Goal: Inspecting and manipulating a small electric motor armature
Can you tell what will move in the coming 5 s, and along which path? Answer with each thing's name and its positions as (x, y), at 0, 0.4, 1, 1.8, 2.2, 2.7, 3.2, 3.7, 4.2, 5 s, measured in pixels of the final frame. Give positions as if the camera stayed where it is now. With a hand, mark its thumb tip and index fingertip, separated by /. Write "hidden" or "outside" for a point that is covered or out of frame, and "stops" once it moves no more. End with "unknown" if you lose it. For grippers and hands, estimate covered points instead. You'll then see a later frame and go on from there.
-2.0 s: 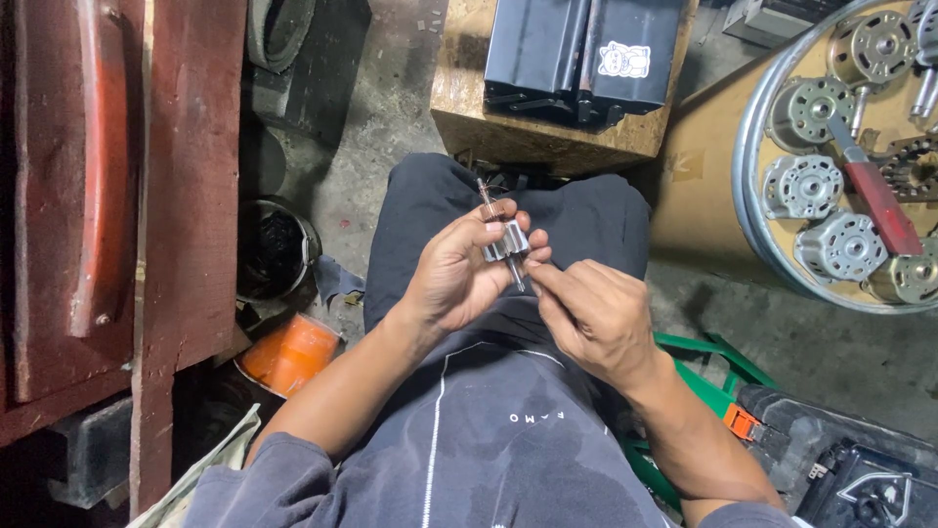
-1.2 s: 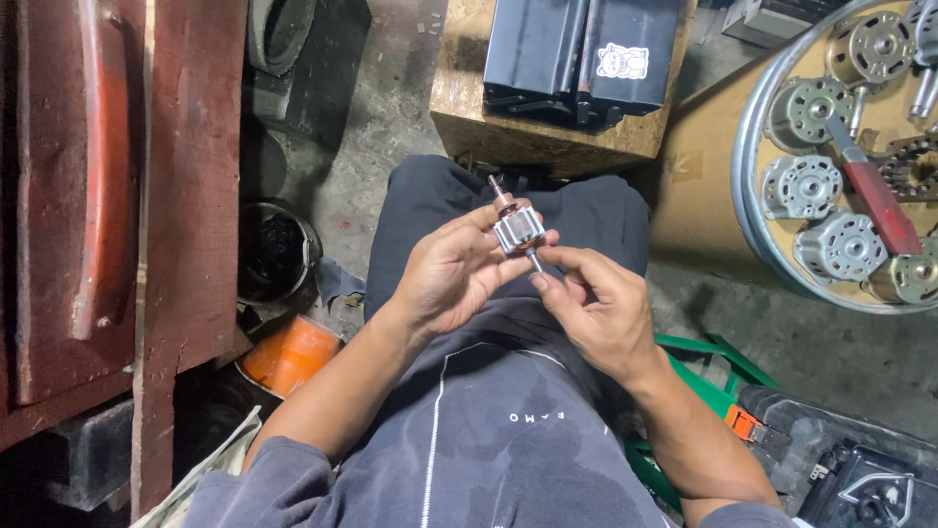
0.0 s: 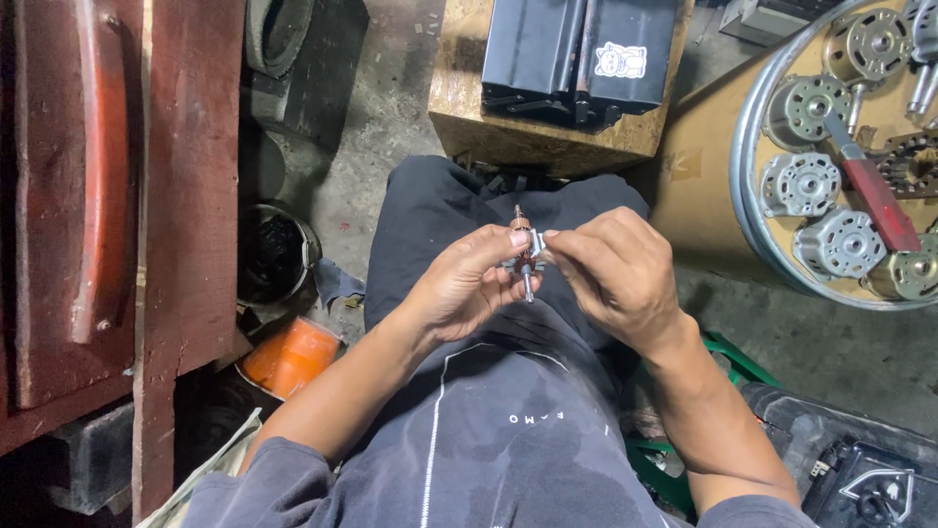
small electric motor armature: (526, 249) (529, 253) (533, 263) (534, 274) (531, 276) (526, 274) (525, 275) (522, 273) (517, 264) (520, 237)
thin copper wire: hidden hidden hidden (568, 260) (565, 263) (561, 267) (563, 259) (560, 262) (553, 268) (545, 264)
left hand: (527, 234)/(525, 239) (527, 240)/(527, 241) (539, 287)/(544, 235) (516, 293)/(546, 256) (512, 292)/(542, 255) (506, 285)/(541, 243) (499, 278)/(544, 243) (493, 274)/(541, 239) (489, 269)/(538, 226) (496, 249)/(536, 206)
right hand: (555, 242)/(547, 236) (557, 234)/(553, 233) (565, 237)/(567, 236) (584, 247)/(605, 255) (581, 254)/(602, 265) (577, 262)/(599, 275) (576, 257)/(597, 268) (576, 259)/(593, 270) (565, 268)/(579, 280) (553, 279)/(547, 274)

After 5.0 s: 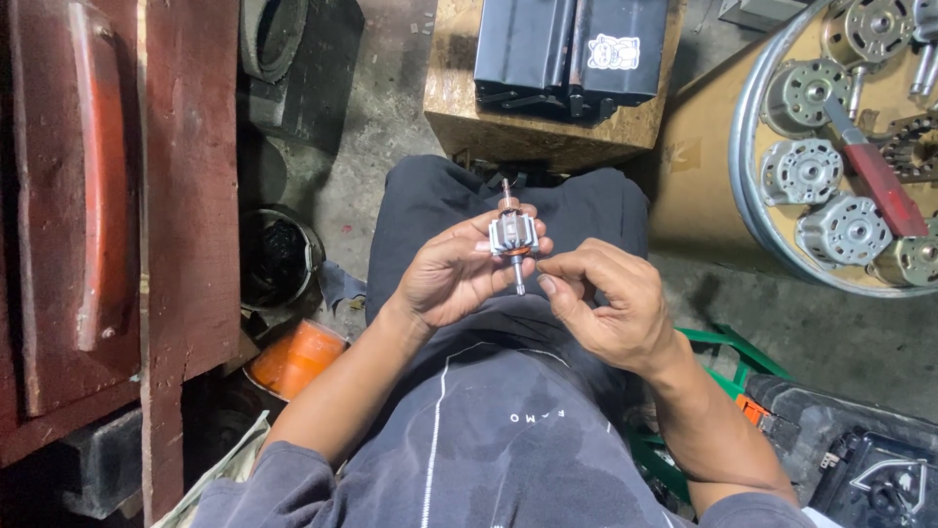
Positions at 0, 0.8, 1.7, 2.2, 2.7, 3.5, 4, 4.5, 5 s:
small electric motor armature: (513, 235) (515, 241) (522, 254) (523, 257) (520, 252) (526, 264) (521, 280) (516, 283) (509, 276)
left hand: (488, 247)/(528, 203) (495, 238)/(516, 231) (516, 249)/(519, 249) (522, 255)/(522, 249) (532, 274)/(523, 229) (527, 291)/(532, 232) (508, 305)/(530, 252) (493, 298)/(526, 248) (488, 289)/(517, 239)
right hand: (545, 276)/(539, 271) (545, 268)/(537, 261) (549, 234)/(551, 233) (543, 235)/(548, 235) (542, 241)/(567, 239) (552, 235)/(593, 246) (571, 244)/(613, 255) (573, 253)/(608, 270) (567, 258)/(601, 278)

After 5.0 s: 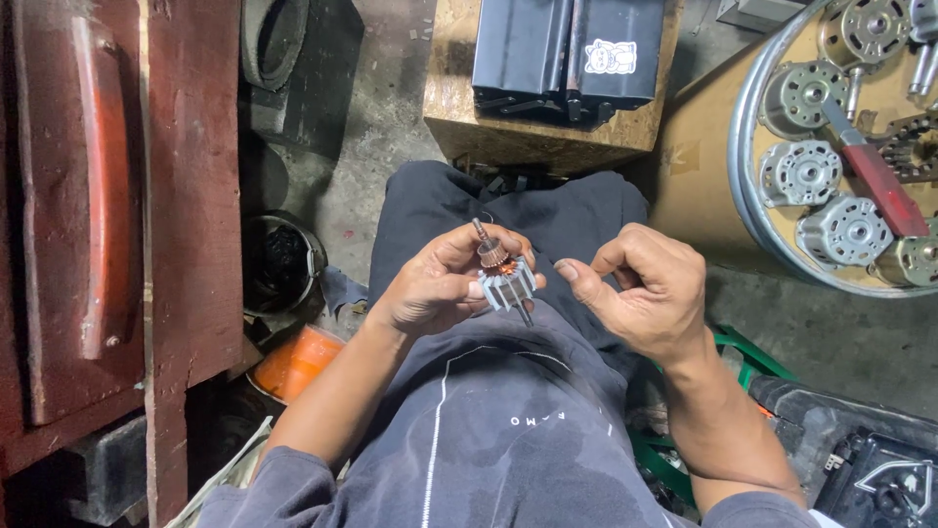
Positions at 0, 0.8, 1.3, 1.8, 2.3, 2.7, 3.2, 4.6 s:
small electric motor armature: (506, 280) (498, 238) (503, 231) (514, 232) (515, 235) (511, 243) (517, 245) (526, 264)
left hand: (485, 293)/(513, 244) (474, 255)/(508, 202) (478, 246)/(514, 206) (488, 244)/(524, 208) (494, 241)/(523, 202) (499, 246)/(514, 214) (500, 234)/(521, 227) (505, 246)/(533, 250)
right hand: (564, 262)/(599, 281) (542, 287)/(539, 291) (543, 285)/(537, 288) (544, 284)/(538, 286) (542, 285)/(541, 293) (540, 290)/(541, 296) (551, 270)/(547, 273) (531, 230)/(541, 228)

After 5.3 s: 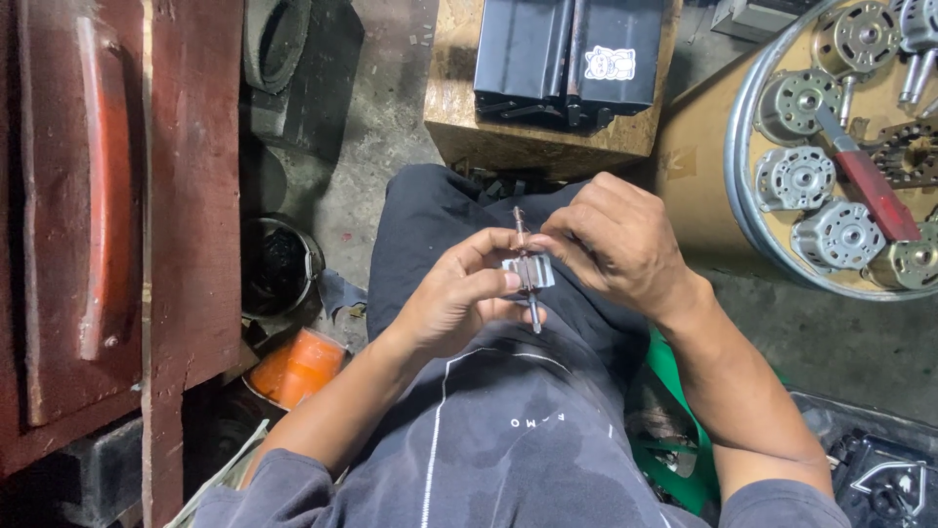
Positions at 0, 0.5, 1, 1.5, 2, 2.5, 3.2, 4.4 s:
small electric motor armature: (528, 271) (525, 276) (521, 277) (501, 247) (504, 236) (503, 233) (507, 236) (520, 250)
left hand: (523, 280)/(538, 241) (510, 296)/(531, 248) (510, 298)/(531, 255) (481, 262)/(506, 209) (482, 254)/(517, 213) (479, 255)/(515, 213) (483, 248)/(516, 207) (503, 234)/(530, 240)
right hand: (537, 232)/(547, 230) (555, 242)/(572, 240) (561, 240)/(577, 244) (557, 255)/(552, 257) (558, 266)/(549, 266) (552, 273)/(540, 273) (559, 277)/(547, 277) (551, 267)/(545, 270)

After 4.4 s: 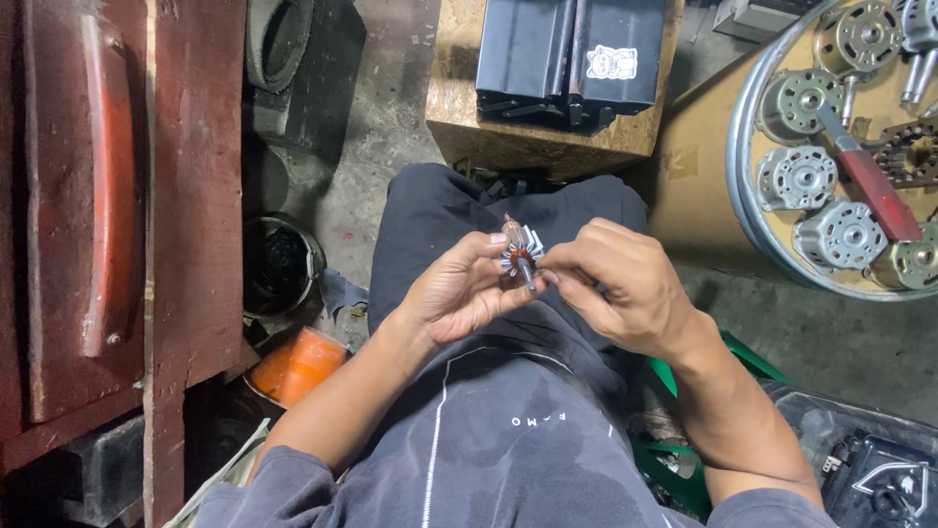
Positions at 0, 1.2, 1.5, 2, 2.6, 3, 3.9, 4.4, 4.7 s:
small electric motor armature: (520, 249) (527, 262) (530, 274) (523, 260) (524, 268) (522, 271) (507, 230) (516, 242) (519, 248)
left hand: (503, 233)/(530, 239) (524, 260)/(527, 246) (538, 291)/(538, 243) (524, 291)/(528, 237) (513, 289)/(532, 243) (512, 295)/(526, 248) (483, 246)/(509, 203) (502, 238)/(511, 222) (518, 245)/(518, 231)
right hand: (551, 265)/(545, 269) (543, 220)/(547, 220) (554, 243)/(565, 244) (547, 237)/(598, 245) (561, 237)/(596, 253) (559, 242)/(594, 260) (558, 271)/(578, 288) (557, 255)/(564, 265) (550, 241)/(558, 245)

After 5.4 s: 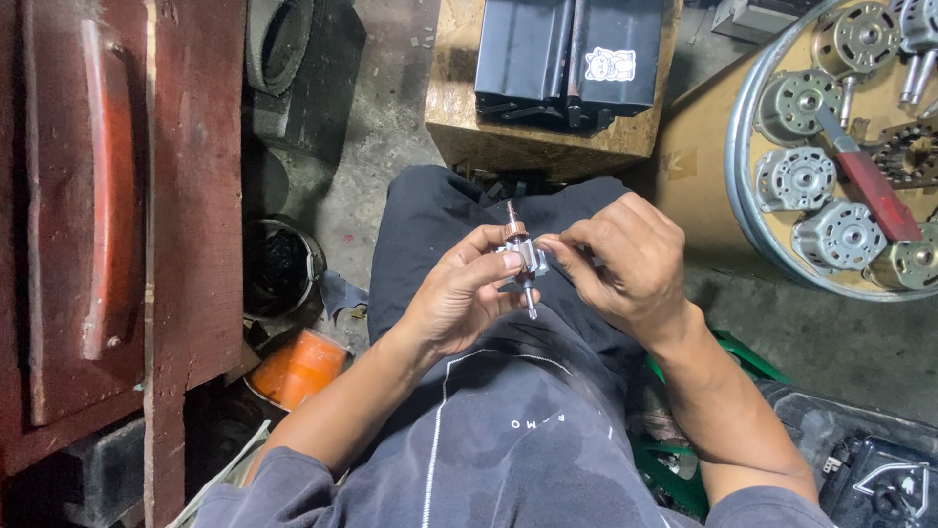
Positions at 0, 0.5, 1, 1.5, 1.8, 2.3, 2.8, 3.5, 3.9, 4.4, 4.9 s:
small electric motor armature: (522, 257) (524, 262) (532, 271) (529, 271) (526, 273) (518, 271) (500, 233) (492, 231) (495, 237) (512, 232) (521, 241)
thin copper wire: hidden hidden hidden hidden hidden hidden (542, 253) (534, 265) (547, 274) (551, 279) hidden
left hand: (522, 256)/(523, 235) (532, 279)/(527, 237) (519, 298)/(530, 242) (515, 292)/(528, 246) (517, 296)/(529, 251) (505, 291)/(513, 241) (477, 254)/(505, 204) (466, 249)/(503, 199) (470, 251)/(503, 201) (486, 247)/(519, 203) (505, 232)/(520, 223)
right hand: (550, 232)/(563, 238) (542, 232)/(565, 239) (559, 249)/(623, 271) (560, 238)/(595, 258) (559, 243)/(593, 262) (559, 250)/(581, 269) (560, 278)/(550, 269) (560, 302)/(547, 295) (572, 311)/(560, 307) (573, 308)/(561, 306) (563, 261)/(553, 259)

